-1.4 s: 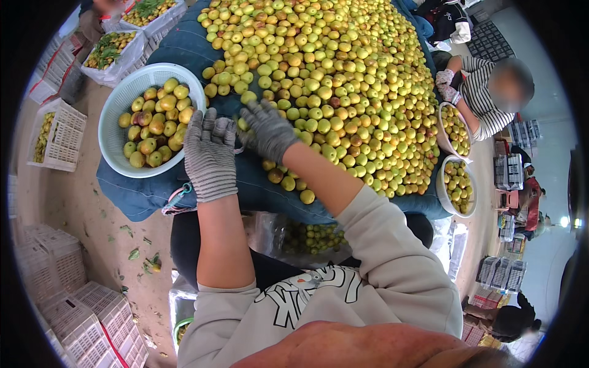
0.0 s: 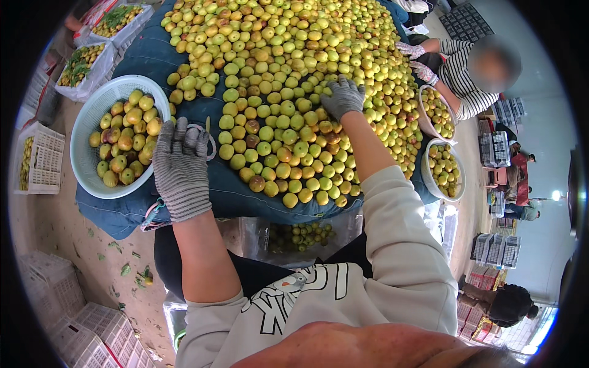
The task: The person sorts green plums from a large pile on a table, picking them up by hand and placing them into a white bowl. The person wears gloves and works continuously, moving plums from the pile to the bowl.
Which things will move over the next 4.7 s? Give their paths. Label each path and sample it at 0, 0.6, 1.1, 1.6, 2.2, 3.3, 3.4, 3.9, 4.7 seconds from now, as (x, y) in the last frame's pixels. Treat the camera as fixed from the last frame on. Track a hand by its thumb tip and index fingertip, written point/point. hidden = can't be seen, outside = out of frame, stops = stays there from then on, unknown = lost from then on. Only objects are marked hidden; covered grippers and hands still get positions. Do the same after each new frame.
handful of yellow-green plums: hidden hidden hidden hidden hidden (264, 162) (267, 163) (256, 161) (247, 156)
left hand: (161, 136)/(171, 121) (179, 127)/(190, 117) (273, 171)/(265, 149) (286, 184)/(279, 157) (289, 186)/(283, 159) (244, 136)/(264, 142) (248, 138)/(267, 143) (237, 138)/(259, 135) (216, 142)/(247, 133)
right hand: (322, 95)/(331, 80) (352, 95)/(362, 87) (278, 150)/(280, 125) (335, 114)/(341, 101) (320, 111)/(323, 102) (307, 128)/(306, 104) (308, 126)/(304, 104) (314, 115)/(317, 98) (282, 147)/(284, 125)

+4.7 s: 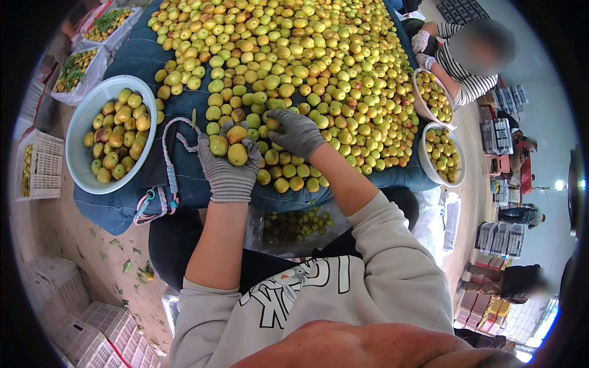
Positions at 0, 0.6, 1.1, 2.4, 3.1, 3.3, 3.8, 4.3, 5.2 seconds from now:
yellow-orange plum: (273, 123) (270, 133) (245, 133) (252, 152) (250, 158) (261, 156) (154, 143) hidden hidden
left hand: (201, 134)/(230, 122) (167, 128)/(184, 111) (240, 133)/(242, 121) (247, 136)/(252, 129) (243, 131)/(248, 129) (243, 121)/(257, 129) (114, 137)/(134, 113) (88, 147)/(103, 117) (280, 153)/(277, 142)
right hand: (268, 135)/(270, 113) (269, 145)/(260, 121) (287, 79)/(289, 64) (313, 80)/(318, 77) (329, 81)/(344, 71) (334, 84)/(344, 72) (316, 86)/(326, 72) (319, 121)/(324, 100) (310, 188)/(307, 167)

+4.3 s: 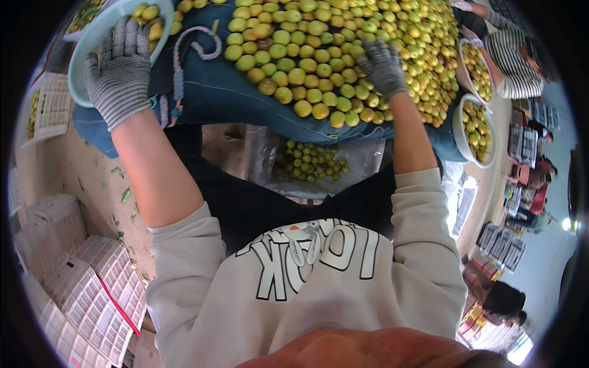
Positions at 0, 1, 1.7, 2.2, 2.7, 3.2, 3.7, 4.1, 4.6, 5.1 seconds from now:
left hand: (89, 56)/(111, 29) (308, 71)/(307, 62) (310, 126)/(321, 113) (135, 29)/(122, 23) (145, 36)/(134, 25) (323, 159)/(329, 142) (318, 136)/(318, 129) (191, 140)/(191, 134) (185, 146)/(174, 131) (307, 128)/(308, 121)
right hand: (355, 57)/(363, 38) (334, 121)/(335, 98) (363, 118)/(363, 104) (358, 97)/(368, 80) (306, 165)/(304, 161) (297, 164)/(298, 155) (296, 167)/(296, 157) (303, 171)/(302, 162) (291, 154)/(286, 153) (292, 156)/(288, 152)

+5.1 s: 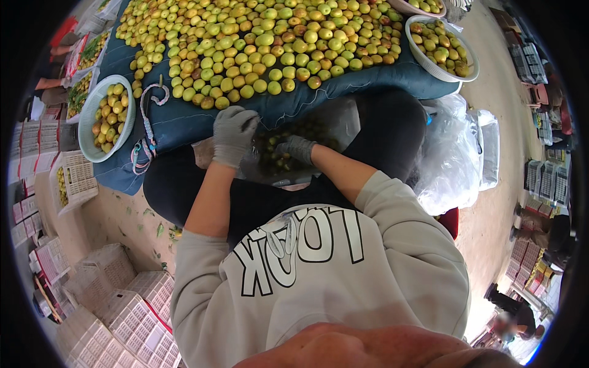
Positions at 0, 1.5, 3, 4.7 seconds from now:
left hand: (253, 121)/(251, 115) (165, 89)/(153, 79) (271, 108)/(259, 78) (192, 81)/(197, 75)
right hand: (274, 152)/(273, 151) (299, 70)/(306, 60) (295, 73)/(299, 51) (261, 107)/(251, 95)

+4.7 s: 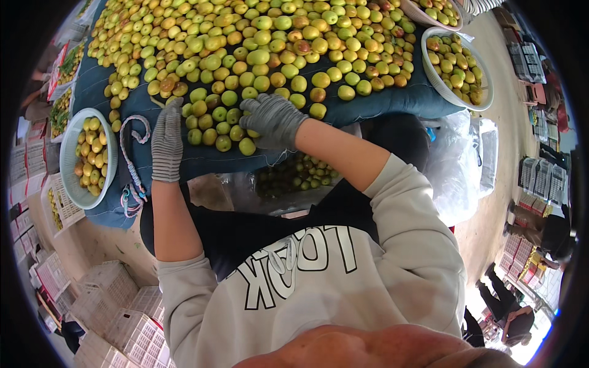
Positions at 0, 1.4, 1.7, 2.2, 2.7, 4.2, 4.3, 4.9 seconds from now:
left hand: (176, 112)/(181, 101) (128, 130)/(121, 120) (216, 122)/(197, 103) (242, 132)/(231, 107) (243, 134)/(233, 109) (245, 126)/(230, 100) (245, 126)/(230, 100) (248, 124)/(235, 99)
right hand: (258, 137)/(246, 121) (293, 85)/(293, 61) (309, 77)/(307, 66) (302, 98)/(307, 77) (284, 69)/(274, 44) (298, 50)/(294, 42) (292, 62)/(288, 48) (297, 70)/(297, 47)

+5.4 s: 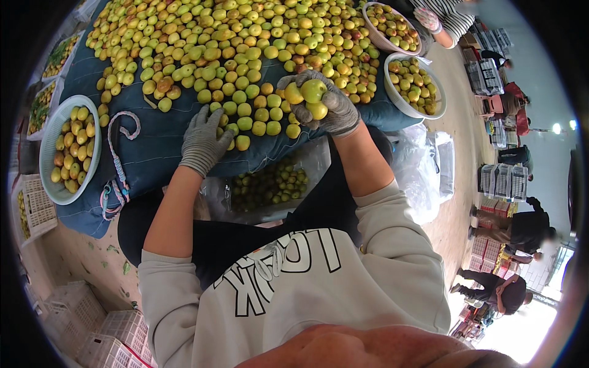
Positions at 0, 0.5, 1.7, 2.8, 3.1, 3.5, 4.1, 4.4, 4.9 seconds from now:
handful of yellow-green plums: (309, 96) (293, 104) (254, 133) (429, 214) hidden hidden hidden hidden hidden
green plum: hidden hidden hidden hidden hidden (321, 88) (296, 75) (306, 84) hidden
left hand: (230, 132)/(219, 108) (233, 129)/(218, 103) (246, 150)/(235, 119) (204, 124)/(194, 102) (211, 129)/(203, 106) (224, 138)/(210, 110) (228, 125)/(216, 101) stops
right hand: (332, 96)/(297, 85) (326, 73)/(280, 93) (267, 115)/(246, 105) (432, 199)/(429, 193) (441, 203)/(439, 201) (313, 87)/(315, 76) (305, 67)/(283, 63) (321, 74)/(297, 70) (308, 86)/(311, 74)

